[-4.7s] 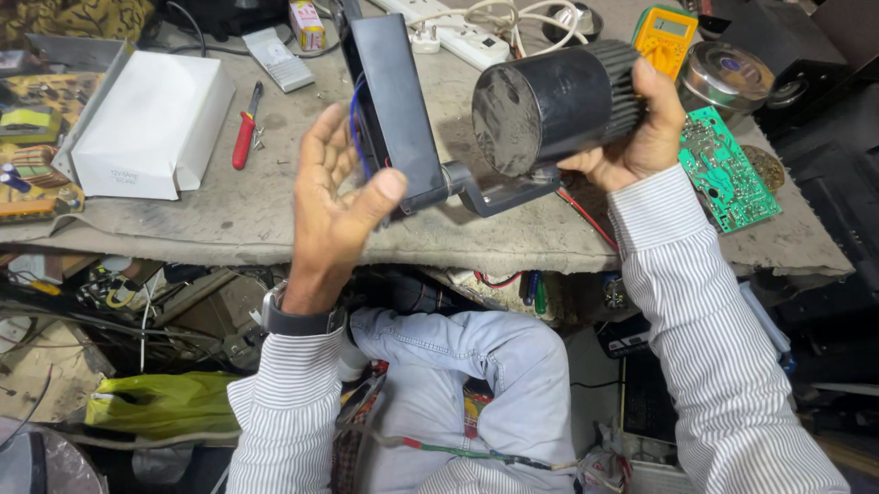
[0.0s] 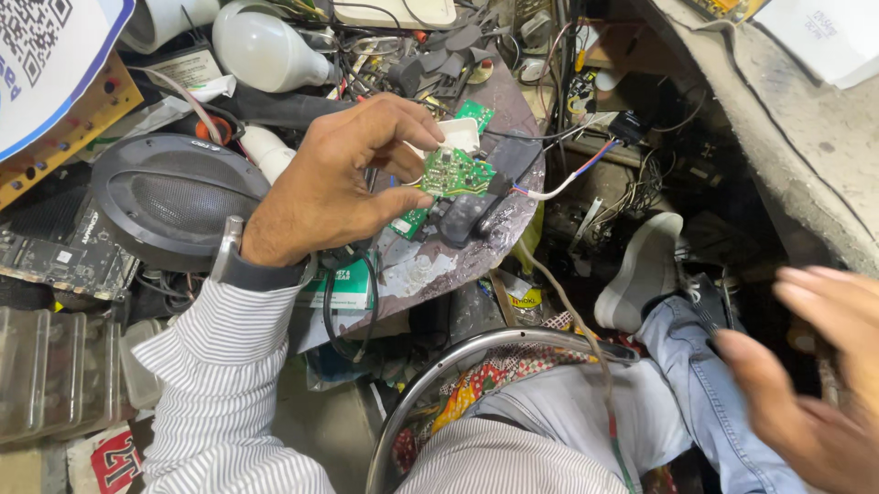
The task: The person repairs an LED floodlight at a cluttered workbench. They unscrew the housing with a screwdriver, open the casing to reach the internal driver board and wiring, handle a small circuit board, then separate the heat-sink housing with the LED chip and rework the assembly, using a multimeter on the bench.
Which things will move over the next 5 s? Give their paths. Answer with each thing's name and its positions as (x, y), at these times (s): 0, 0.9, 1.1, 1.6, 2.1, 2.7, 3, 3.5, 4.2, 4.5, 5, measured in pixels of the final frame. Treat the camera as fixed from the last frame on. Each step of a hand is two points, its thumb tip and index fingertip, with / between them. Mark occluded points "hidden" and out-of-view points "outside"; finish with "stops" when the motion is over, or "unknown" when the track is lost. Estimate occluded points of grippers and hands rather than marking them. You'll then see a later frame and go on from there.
small green circuit board with wires: (456, 173) (524, 250) (518, 265) (569, 267) (599, 252) (763, 360) (766, 439) (771, 479) (760, 483) (755, 487) (751, 493)
small white plastic casing: (456, 134) (461, 148) (475, 154) (442, 89) (425, 124) hidden hidden hidden hidden hidden hidden
left hand: (427, 201)/(428, 151) (398, 134)/(413, 98) (433, 177)/(460, 142) (426, 130)/(391, 121) (406, 124)/(392, 107) (703, 345)/(724, 324) (748, 369)/(753, 348) (767, 483)/(795, 411) (751, 473)/(775, 428) (751, 484)/(781, 454) outside/(780, 467)
right hand: (733, 346)/(804, 306) (533, 280)/(532, 236) (527, 289)/(527, 249) (570, 288)/(574, 252) (614, 285)/(594, 258) (771, 411)/(752, 360) (762, 492)/(756, 446) outside/(749, 469) outside outside outside

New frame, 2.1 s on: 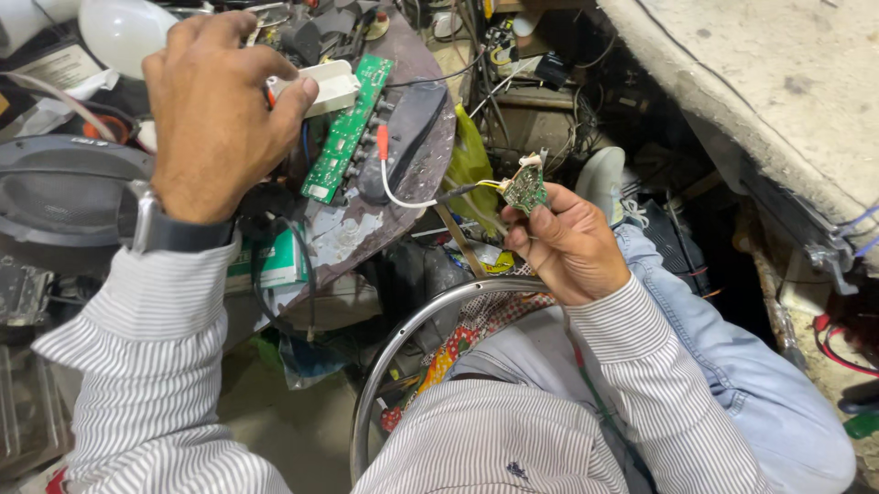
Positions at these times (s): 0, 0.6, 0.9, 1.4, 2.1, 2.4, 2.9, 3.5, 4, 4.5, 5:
small green circuit board with wires: (525, 185) (694, 254) (714, 330) (723, 366) (715, 371) (713, 376) (709, 383) (696, 385) (695, 395) (694, 401) (688, 406)
left hand: (302, 90)/(284, 74) (626, 250)/(649, 229) (682, 269)/(687, 251) (712, 369)/(731, 300) (699, 365)/(718, 320) (701, 375)/(727, 343) (697, 393)/(726, 354) (686, 403)/(734, 346) (673, 407)/(728, 370) (679, 413)/(713, 399) (688, 410)/(693, 405)
right hand: (543, 214)/(523, 194) (699, 299)/(681, 258) (709, 378)/(703, 340) (699, 396)/(704, 365) (766, 381)/(740, 383) (761, 382)/(731, 388) (753, 377)/(726, 381) (763, 385)/(727, 382) (784, 388)/(764, 384) (795, 394)/(783, 396) (784, 394)/(789, 391)

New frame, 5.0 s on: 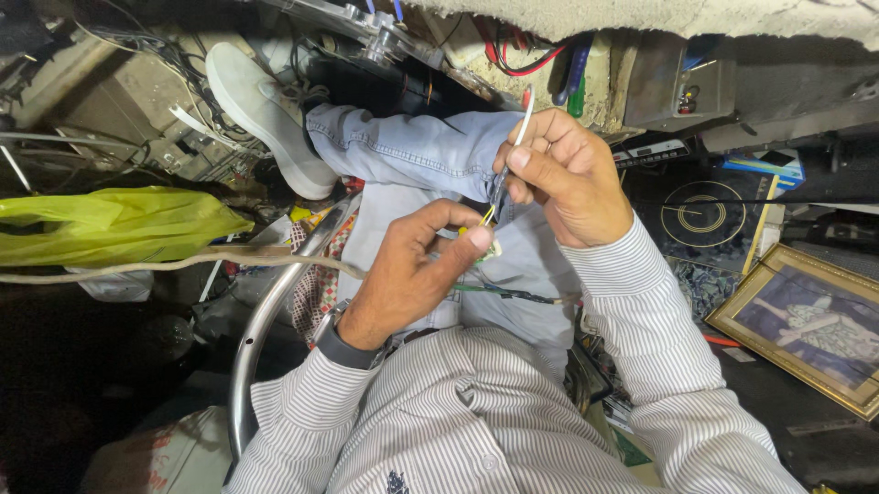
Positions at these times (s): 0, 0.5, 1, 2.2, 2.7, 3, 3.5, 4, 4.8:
small green circuit board with wires: (481, 240) (474, 242) (480, 259) outside outside outside stops
left hand: (485, 241)/(486, 228) (478, 241)/(481, 224) (488, 266)/(486, 261) outside unknown
right hand: (519, 152)/(520, 145) (507, 167)/(510, 162) (478, 197)/(482, 186) outside outside outside unknown

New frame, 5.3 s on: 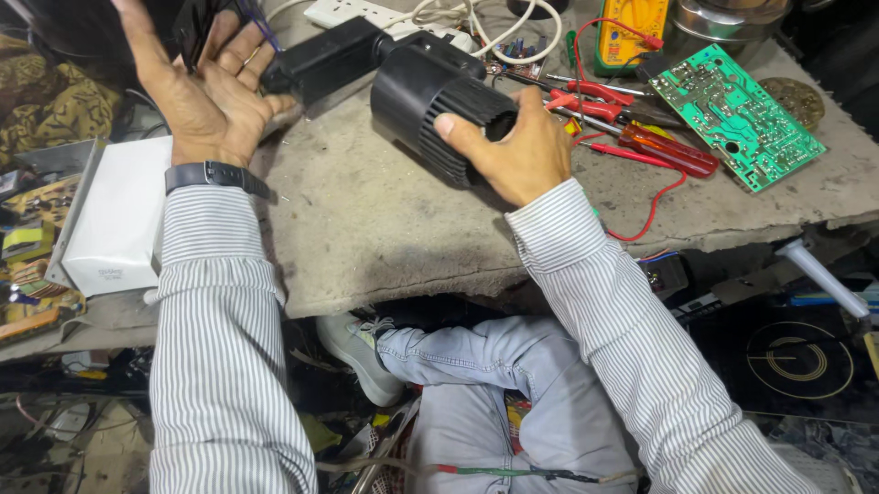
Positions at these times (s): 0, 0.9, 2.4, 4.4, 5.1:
black LED floodlight with driver housing: (426, 103) (413, 111) (421, 123) (415, 156) (441, 123)
large red-handled screwdriver: (635, 136) (635, 136) (665, 195) (647, 127) (654, 243)
left hand: (137, 10)/(246, 19) (409, 163)/(368, 86) (435, 194)/(406, 81) (415, 215)/(367, 142) (459, 199)/(453, 86)
right hand: (445, 130)/(508, 112) (401, 168)/(482, 89) (679, 216)/(691, 181) (637, 154)/(657, 126) (663, 270)/(698, 231)

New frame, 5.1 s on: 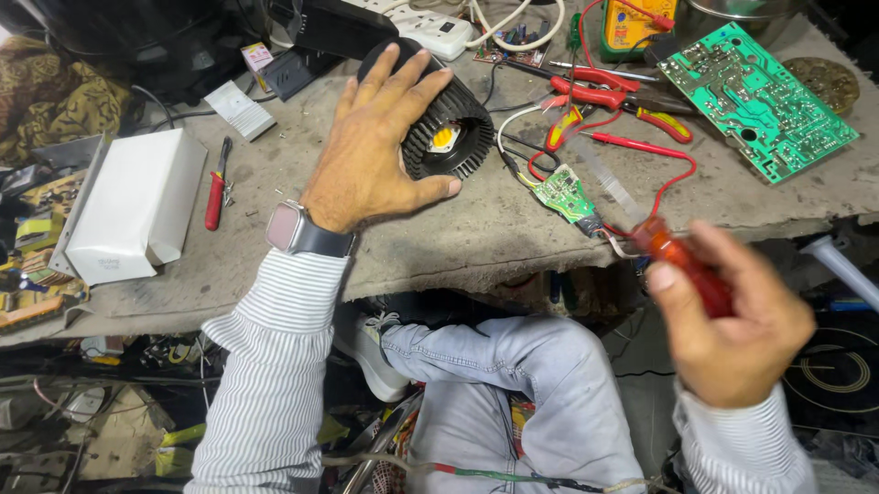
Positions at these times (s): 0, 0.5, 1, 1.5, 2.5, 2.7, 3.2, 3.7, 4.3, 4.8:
black LED floodlight with driver housing: (433, 113) (437, 111) (438, 111) (443, 110) (412, 105) stops
large red-handled screwdriver: (654, 239) (549, 272) (537, 258) (549, 248) (539, 242) (536, 246) (530, 245) (558, 262) (582, 244) (554, 233)
left hand: (453, 192)/(443, 74) (463, 168)/(443, 79) (460, 171)/(444, 80) (470, 193)/(451, 79) (506, 223)/(499, 205) (506, 238)/(517, 199) (504, 229)/(502, 204) (448, 221)/(455, 182) (344, 170)/(339, 163) (357, 156)/(329, 121)
right hand: (664, 267)/(704, 226) (552, 302)/(572, 271) (543, 289)/(558, 257) (565, 267)/(547, 249) (571, 286)/(584, 245) (558, 291)/(564, 251) (549, 304)/(583, 249) (585, 317)/(608, 273) (601, 295)/(622, 259) (573, 279)/(594, 244)

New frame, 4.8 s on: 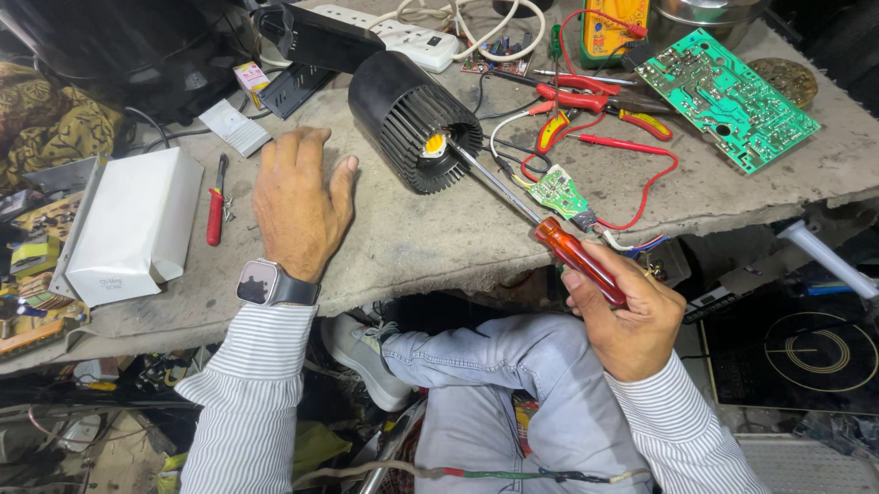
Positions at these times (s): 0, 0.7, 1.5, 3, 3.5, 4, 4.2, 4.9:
large red-handled screwdriver: (549, 232) (553, 232) (567, 215) (570, 228) (592, 267) (674, 175) (637, 148) (600, 117)
left hand: (354, 167)/(326, 135) (467, 184)/(438, 79) (469, 168)/(447, 88) (539, 216)/(536, 194) (460, 197)/(474, 157) (341, 176)/(336, 164) (375, 165)/(333, 102) (438, 210)/(426, 85)
right hand: (570, 275)/(587, 240) (573, 277)/(589, 243) (586, 252)/(576, 207) (576, 268)/(593, 215) (623, 315)/(627, 268) (704, 215)/(720, 189) (642, 165)/(657, 135) (460, 193)/(428, 161)

